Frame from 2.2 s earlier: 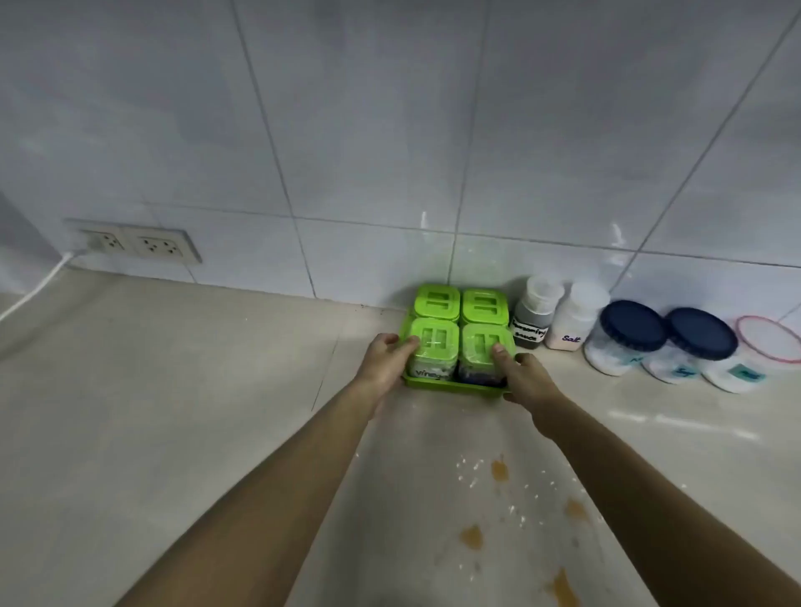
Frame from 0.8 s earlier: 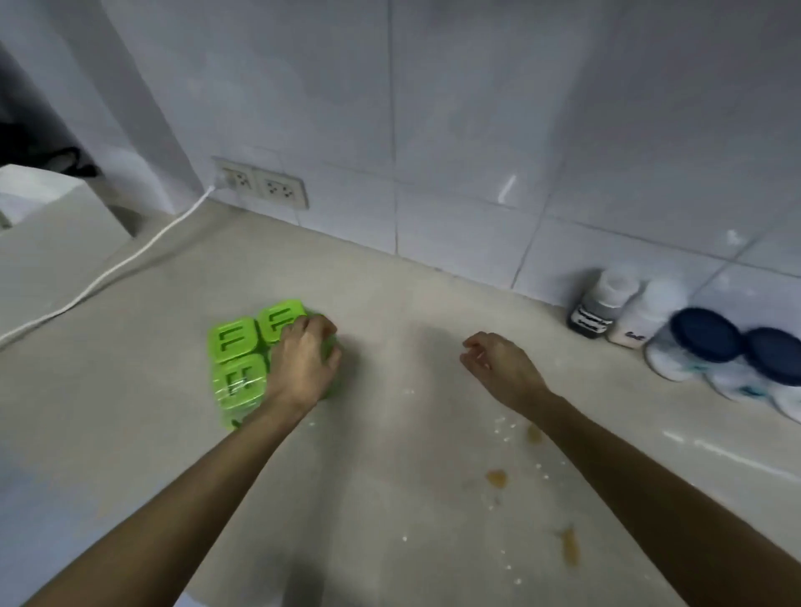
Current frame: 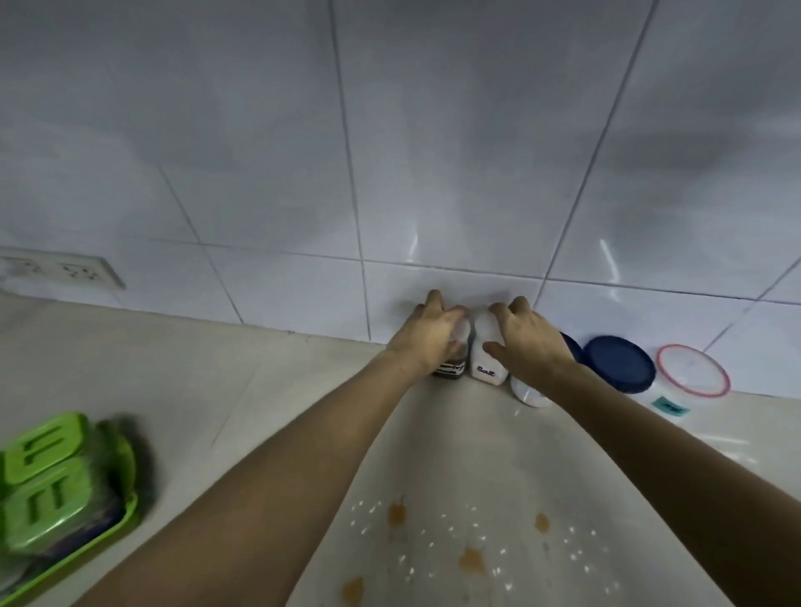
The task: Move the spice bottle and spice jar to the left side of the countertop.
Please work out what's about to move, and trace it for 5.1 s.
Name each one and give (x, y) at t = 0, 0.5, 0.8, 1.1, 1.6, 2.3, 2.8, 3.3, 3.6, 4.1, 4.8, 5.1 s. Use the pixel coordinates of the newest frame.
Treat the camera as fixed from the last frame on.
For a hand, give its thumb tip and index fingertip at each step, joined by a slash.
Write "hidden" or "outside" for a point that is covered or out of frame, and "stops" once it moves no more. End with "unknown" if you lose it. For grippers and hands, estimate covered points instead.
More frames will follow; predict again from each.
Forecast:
dark sauce bottle: (454, 350) (268, 376) (124, 406) (127, 408) (135, 408) (124, 396) stops
white salt bottle: (488, 350) (328, 360) (197, 386) (175, 390) (183, 376) stops
blue-lidded spice jar: (541, 379) (541, 379) (541, 379) (541, 379) (541, 379) (541, 379) (547, 367) (358, 402) (204, 431) (166, 440) stops
blue-lidded spice jar: (617, 367) (617, 367) hidden hidden hidden (592, 377) (595, 374) (447, 387) (295, 404) (236, 414) stops
left hand: (461, 344)/(464, 313) (251, 366)/(245, 336) (104, 393)/(96, 369) (107, 394)/(107, 367) (135, 386)/(125, 350) (457, 381)/(453, 354) (574, 381)/(551, 331) (366, 424)/(341, 370) (205, 446)/(178, 402) (161, 465)/(136, 423) (450, 519)/(453, 486) (562, 464)/(553, 419)
right hand: (488, 343)/(497, 311) (310, 354)/(315, 315) (187, 381)/(188, 345) (163, 382)/(159, 343) (222, 376)/(206, 330) (593, 372)/(600, 340) (602, 387)/(622, 341) (433, 413)/(446, 352) (272, 430)/(293, 366) (203, 439)/(227, 378) (525, 483)/(540, 447) (664, 444)/(697, 409)

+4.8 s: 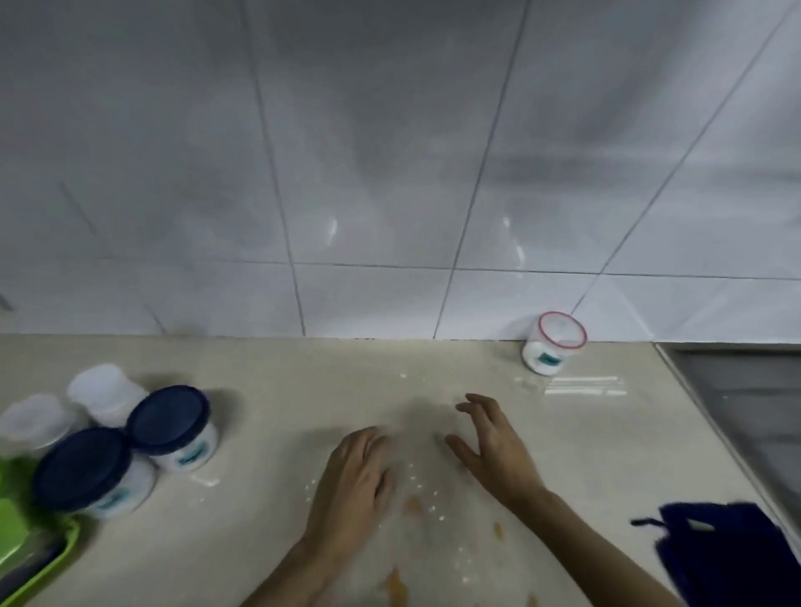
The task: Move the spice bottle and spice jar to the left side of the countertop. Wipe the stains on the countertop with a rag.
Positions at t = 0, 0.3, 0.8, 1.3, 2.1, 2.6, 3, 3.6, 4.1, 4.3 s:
clear jar with red-rimmed lid: (553, 343) (553, 343) (536, 344) (353, 411) (135, 519) (123, 528) stops
dark blue rag: (728, 557) (728, 557) (728, 557) (728, 557) (728, 557) (728, 557) (728, 557) outside outside outside
left hand: (392, 476)/(392, 450) (475, 417)/(466, 383) (482, 411)/(468, 382) (252, 529)/(248, 514) outside outside outside outside outside outside
right hand: (447, 436)/(457, 407) (544, 389)/(565, 359) (530, 356)/(552, 322) (331, 451)/(344, 391) (79, 597)/(96, 510) outside outside outside/(769, 594) outside/(615, 606) outside

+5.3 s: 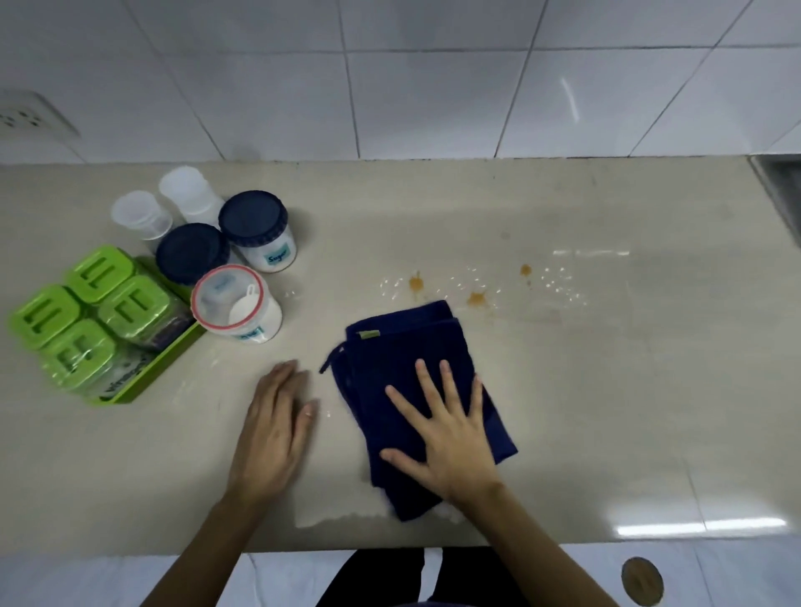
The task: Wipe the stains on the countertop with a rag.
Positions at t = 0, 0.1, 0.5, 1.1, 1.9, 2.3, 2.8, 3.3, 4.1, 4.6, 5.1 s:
dark blue rag: (418, 403) (451, 400) (366, 403) (482, 341) (567, 325) (463, 318) (529, 271) (585, 260) (623, 306) (663, 358) (463, 356)
left hand: (309, 404)/(300, 374) (299, 408)/(293, 379) (262, 401)/(262, 367) (264, 399)/(262, 368) (384, 366)/(365, 330) (383, 377)/(368, 337) stops
right hand: (393, 446)/(402, 384) (427, 440)/(438, 378) (321, 442)/(334, 383) (435, 363)/(463, 320) (514, 343)/(543, 304) (440, 351)/(445, 304) (476, 298)/(482, 263) (565, 279)/(571, 254) (576, 310)/(596, 287) (641, 376)/(652, 346) (458, 397)/(448, 361)

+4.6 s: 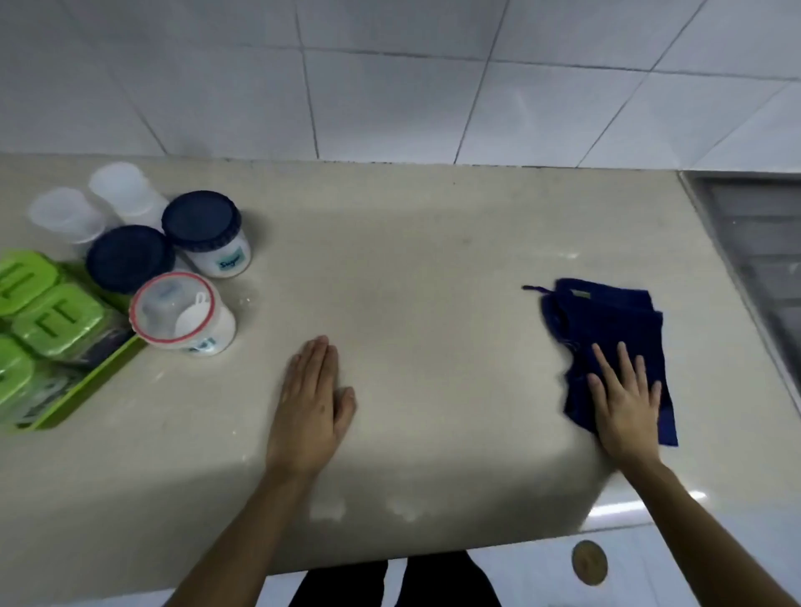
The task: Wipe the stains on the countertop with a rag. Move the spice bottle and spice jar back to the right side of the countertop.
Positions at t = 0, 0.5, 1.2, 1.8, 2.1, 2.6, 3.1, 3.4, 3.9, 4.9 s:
dark blue rag: (611, 358) (424, 360) (468, 349) (482, 358) (556, 361) (488, 357) (547, 359) (646, 382) (676, 392) (658, 368)
left hand: (344, 389)/(328, 353) (345, 388)/(328, 349) (347, 389)/(329, 352) (345, 389)/(328, 351) (347, 388)/(329, 351) (345, 390)/(328, 353) (472, 400)/(455, 365) (529, 410)/(515, 377) (475, 425)/(459, 394) (220, 409)/(199, 388)
right hand: (592, 376)/(600, 347) (423, 404)/(413, 367) (477, 387)/(472, 352) (459, 393)/(461, 359) (538, 396)/(551, 357) (463, 390)/(465, 356) (564, 400)/(564, 365) (672, 422)/(669, 388) (651, 420)/(659, 383) (148, 356)/(166, 282)

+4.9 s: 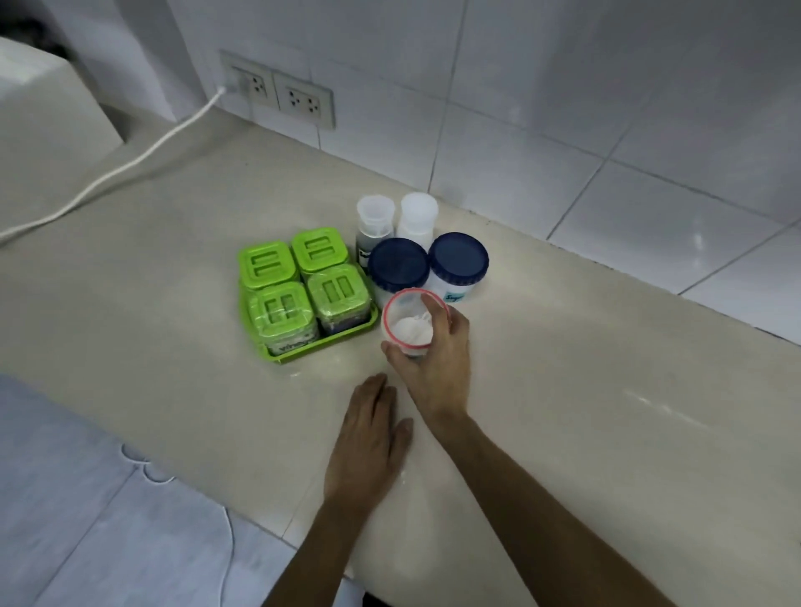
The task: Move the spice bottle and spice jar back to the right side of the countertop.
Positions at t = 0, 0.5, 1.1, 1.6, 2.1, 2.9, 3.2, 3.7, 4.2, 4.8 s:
blue-lidded spice jar: (398, 269) (398, 269) (398, 269) (398, 269) (398, 269) (412, 281) (545, 307) (694, 314) (716, 307) (699, 313)
blue-lidded spice jar: (456, 267) (456, 267) (456, 267) (456, 267) (456, 267) (462, 274) (630, 310) (751, 331) (762, 326) (775, 326)
clear jar with red-rimmed lid: (414, 323) (619, 386) (793, 369) (800, 348) outside stops
left hand: (406, 419)/(389, 389) (530, 437)/(523, 409) (672, 426)/(660, 402) (678, 425)/(664, 400) (571, 396)/(562, 365) (440, 301)/(407, 262) (580, 330)/(551, 277) (735, 336)/(719, 285) (764, 328)/(745, 279) (510, 280)/(514, 261)
right hand: (385, 347)/(423, 297) (621, 403)/(680, 361) outside outside (633, 358)/(643, 313) (468, 294)/(480, 246) (633, 331)/(654, 286) (769, 335)/(795, 308) (784, 343)/outside (618, 298)/(621, 274)

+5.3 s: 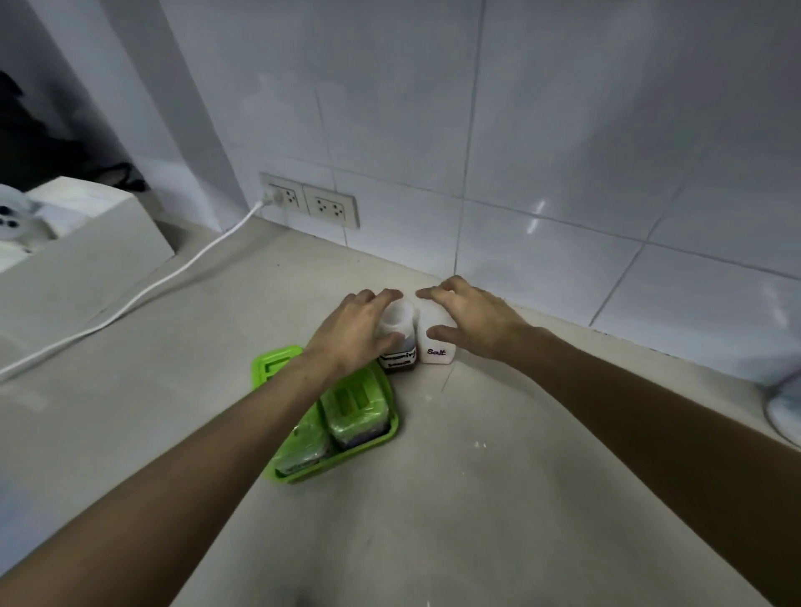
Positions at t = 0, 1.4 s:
dark sauce bottle: (398, 338) (691, 351)
white salt bottle: (436, 334) (756, 378)
left hand: (401, 335)/(398, 295) (750, 352)/(754, 309)
right hand: (431, 327)/(422, 286) outside

